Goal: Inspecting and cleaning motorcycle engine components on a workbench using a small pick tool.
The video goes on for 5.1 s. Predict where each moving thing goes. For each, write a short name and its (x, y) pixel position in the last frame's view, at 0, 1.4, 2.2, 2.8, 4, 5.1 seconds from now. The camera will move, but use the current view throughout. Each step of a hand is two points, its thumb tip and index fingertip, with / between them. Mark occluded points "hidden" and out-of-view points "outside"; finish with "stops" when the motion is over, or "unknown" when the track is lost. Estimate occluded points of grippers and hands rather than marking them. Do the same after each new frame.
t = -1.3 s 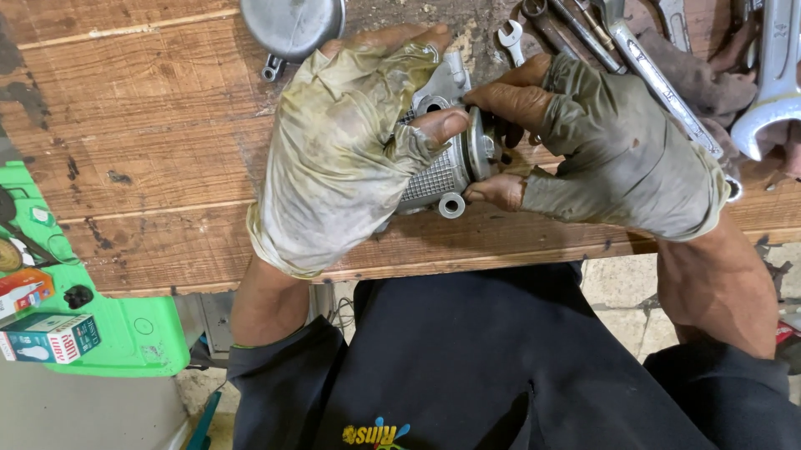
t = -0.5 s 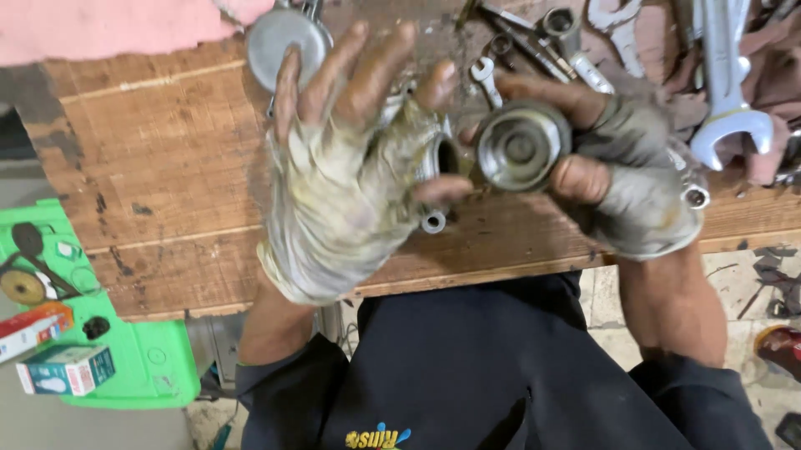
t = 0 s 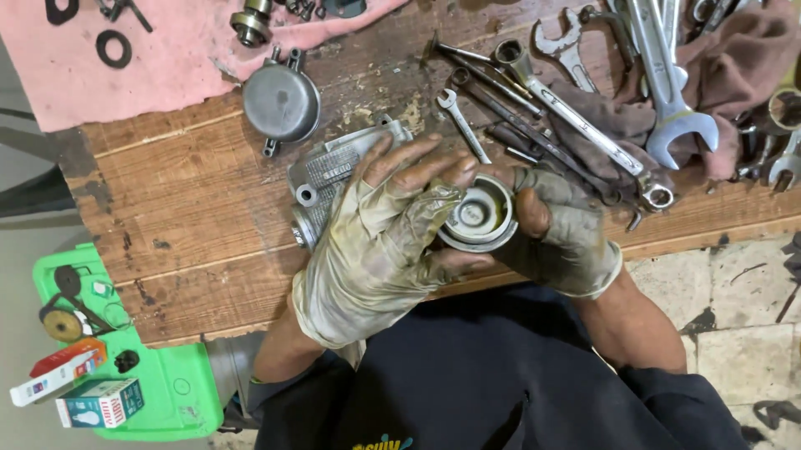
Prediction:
round threaded metal cap: (476, 214) (484, 198) (505, 209) (513, 249) (420, 219) (451, 230)
left hand: (489, 260)/(466, 166) (494, 227)/(467, 159) (504, 239)/(504, 182) (528, 282)/(500, 214) (432, 236)/(405, 193) (464, 249)/(440, 209)
right hand: (522, 198)/(463, 177) (505, 206)/(496, 211) (529, 234)/(518, 225) (611, 184)/(614, 174) (511, 95)/(499, 89) (526, 253)/(517, 230)

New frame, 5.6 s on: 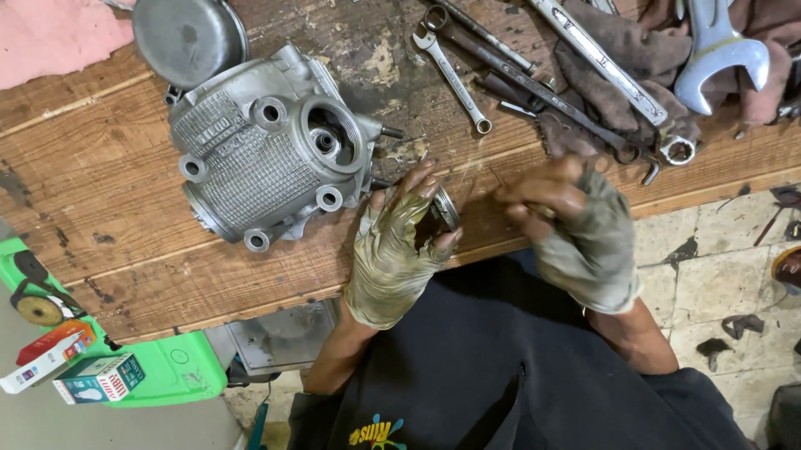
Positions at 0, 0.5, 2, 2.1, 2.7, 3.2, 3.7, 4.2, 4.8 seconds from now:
brass-handled pick tool: (538, 209) (545, 191) (524, 222) (523, 226) (529, 231) (530, 211) (502, 262) (523, 232) (514, 247)
left hand: (459, 225)/(435, 180) (459, 223)/(443, 179) (457, 226)/(446, 180) (457, 228)/(442, 179) (457, 221)/(435, 177) (465, 219)/(447, 174) (458, 227)/(442, 175) (460, 221)/(415, 179) (454, 221)/(415, 182)
right hand: (554, 204)/(519, 201) (495, 187)/(503, 189) (484, 206)/(483, 201) (490, 212)/(478, 208) (514, 238)/(470, 229) (471, 188)/(473, 191) (491, 240)/(468, 230) (461, 206)/(474, 208) (468, 214)/(468, 208)

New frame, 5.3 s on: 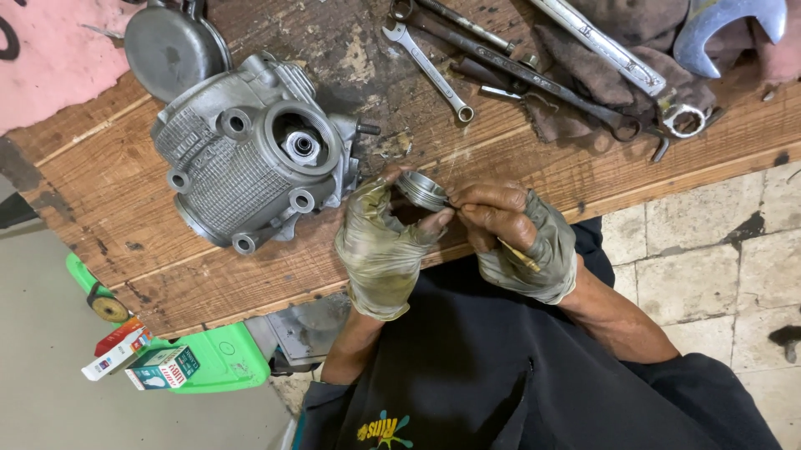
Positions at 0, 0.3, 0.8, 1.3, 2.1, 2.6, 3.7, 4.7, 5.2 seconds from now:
round threaded metal cap: (422, 191) (425, 205) (435, 203) (438, 203) (445, 204) (442, 200) (430, 199) (441, 199) (440, 194)
brass-handled pick tool: (503, 241) (523, 242) (524, 242) (519, 245) (522, 261) (524, 258) (524, 255) (510, 251) (514, 256)
left hand: (452, 207)/(399, 175) (423, 213)/(389, 171) (435, 204)/(423, 172) (451, 209)/(430, 174) (464, 217)/(429, 175) (444, 209)/(418, 170) (412, 205)/(424, 165) (460, 219)/(411, 161) (466, 218)/(419, 163)
right hand: (460, 214)/(458, 203) (475, 215)/(479, 209) (477, 208)/(489, 211) (470, 216)/(484, 221) (485, 207)/(480, 221) (467, 230)/(483, 224) (473, 232)/(490, 229) (462, 223)/(469, 200) (467, 253)/(476, 219)

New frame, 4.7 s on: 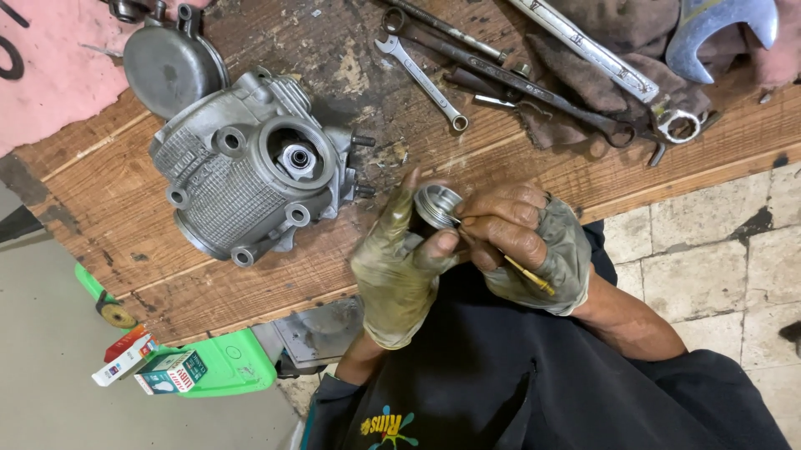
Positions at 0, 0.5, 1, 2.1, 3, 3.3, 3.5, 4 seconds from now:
brass-handled pick tool: (507, 257) (511, 262) (503, 246) (507, 246) (522, 248) (523, 227) (525, 225) (511, 217)
left hand: (456, 226)/(406, 169) (462, 225)/(414, 171) (449, 211)/(421, 172) (456, 214)/(431, 172) (453, 216)/(409, 175) (461, 218)/(409, 173) (464, 226)/(407, 173) (470, 235)/(403, 172)
right hand: (458, 230)/(464, 208) (465, 259)/(473, 226) (457, 231)/(466, 201) (466, 224)/(466, 200) (461, 233)/(475, 225) (465, 209)/(470, 206) (468, 207)/(469, 209) (470, 195)/(467, 204)

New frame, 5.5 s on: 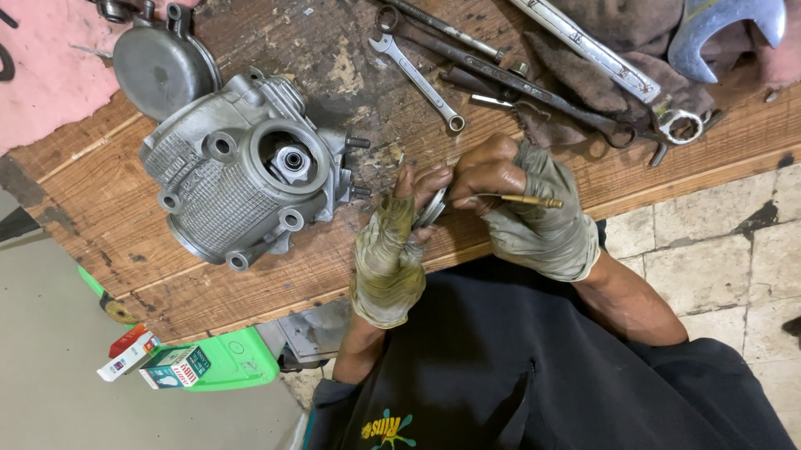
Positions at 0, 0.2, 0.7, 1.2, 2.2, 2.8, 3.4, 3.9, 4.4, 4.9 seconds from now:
brass-handled pick tool: (504, 198) (502, 203) (504, 202) (500, 187) (509, 210) (504, 209) (508, 192) (502, 214) (502, 196) (499, 202)
left hand: (446, 216)/(408, 165) (448, 220)/(404, 166) (448, 224)/(405, 170) (442, 226)/(401, 173) (449, 214)/(414, 164) (446, 214)/(413, 165) (468, 226)/(440, 179) (468, 227)/(438, 174) (447, 217)/(420, 177) (430, 207)/(392, 171)
right hand: (451, 185)/(453, 192) (460, 189)/(460, 193) (510, 172)/(513, 167) (456, 169)/(452, 180) (454, 187)/(456, 191) (451, 185)/(453, 191) (459, 179)/(461, 187) (456, 189)/(458, 193) (453, 181)/(455, 187) (453, 185)/(454, 187)

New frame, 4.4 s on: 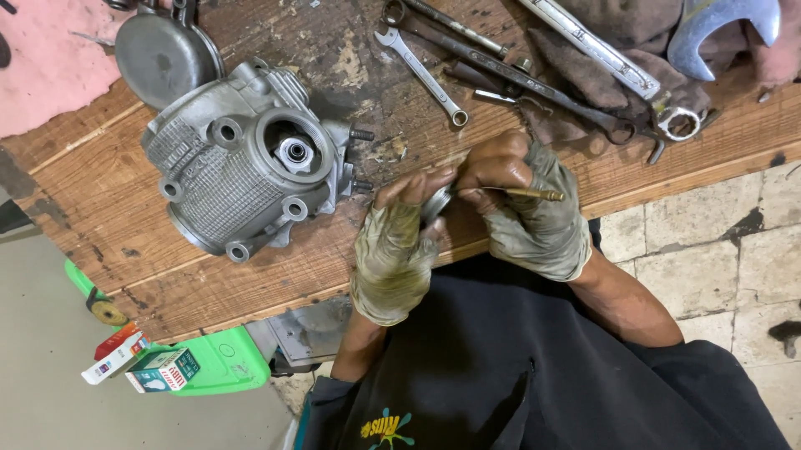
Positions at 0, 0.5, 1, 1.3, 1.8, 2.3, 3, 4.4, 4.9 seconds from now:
round threaded metal cap: (436, 205) (426, 203) (425, 199) (424, 199) (426, 205) (429, 205) (428, 208) (426, 207) (419, 210)
brass-handled pick tool: (508, 191) (505, 198) (499, 207) (501, 196) (508, 206) (501, 212) (494, 218) (497, 215) (483, 212)
left hand: (451, 213)/(427, 171) (434, 203)/(399, 165) (428, 202)/(390, 162) (432, 203)/(394, 164) (442, 211)/(407, 169) (451, 220)/(405, 172) (437, 222)/(404, 173) (444, 212)/(419, 171) (432, 214)/(417, 206)
right hand: (459, 176)/(462, 182) (459, 180)/(460, 182) (451, 186)/(453, 186) (456, 179)/(454, 181) (455, 190)/(459, 195) (457, 192)/(460, 196) (446, 183)/(447, 187) (450, 189)/(448, 190) (438, 193)/(439, 199)

